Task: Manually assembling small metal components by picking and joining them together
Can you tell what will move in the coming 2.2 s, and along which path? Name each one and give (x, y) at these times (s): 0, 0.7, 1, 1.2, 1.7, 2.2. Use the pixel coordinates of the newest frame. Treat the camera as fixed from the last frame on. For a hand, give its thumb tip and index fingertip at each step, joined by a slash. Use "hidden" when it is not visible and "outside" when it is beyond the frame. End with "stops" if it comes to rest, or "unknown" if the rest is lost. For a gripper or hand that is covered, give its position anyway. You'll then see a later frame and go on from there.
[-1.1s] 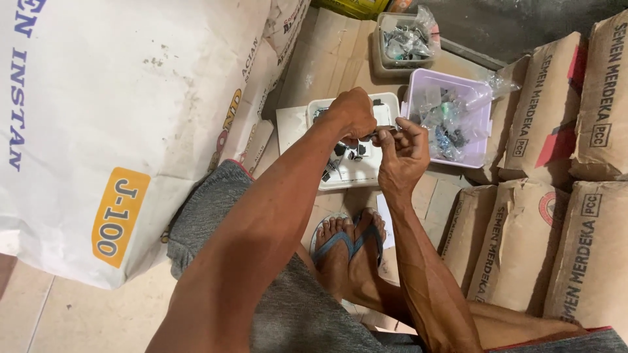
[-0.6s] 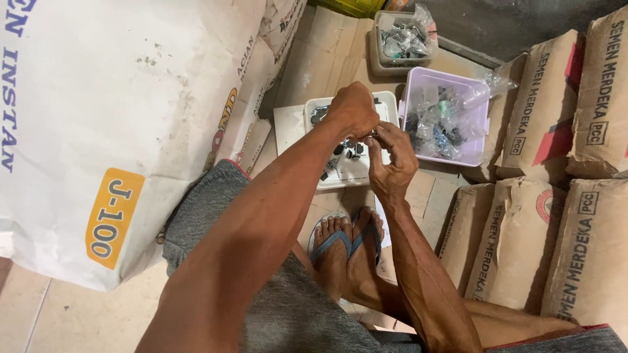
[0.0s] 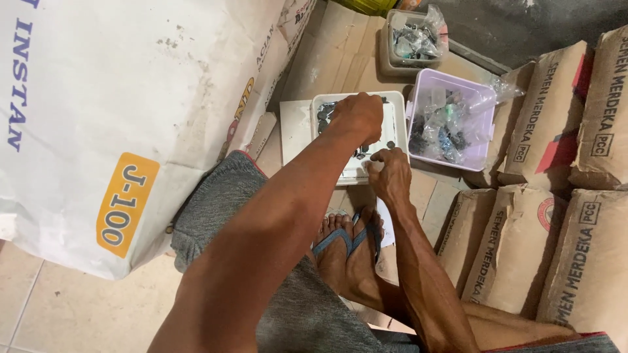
small dark metal component: (391, 144) (391, 144) (391, 142) (390, 141) (387, 144) (413, 116)
left hand: (365, 130)/(368, 130) (357, 126)/(359, 129) (356, 126)/(359, 129) (358, 133)/(360, 133) (362, 130)/(364, 132) (398, 115)/(400, 123)
right hand: (371, 165)/(374, 161) (345, 166)/(350, 169) (387, 149)/(389, 147) (395, 150)/(394, 152) (386, 145)/(387, 148) (407, 120)/(412, 123)

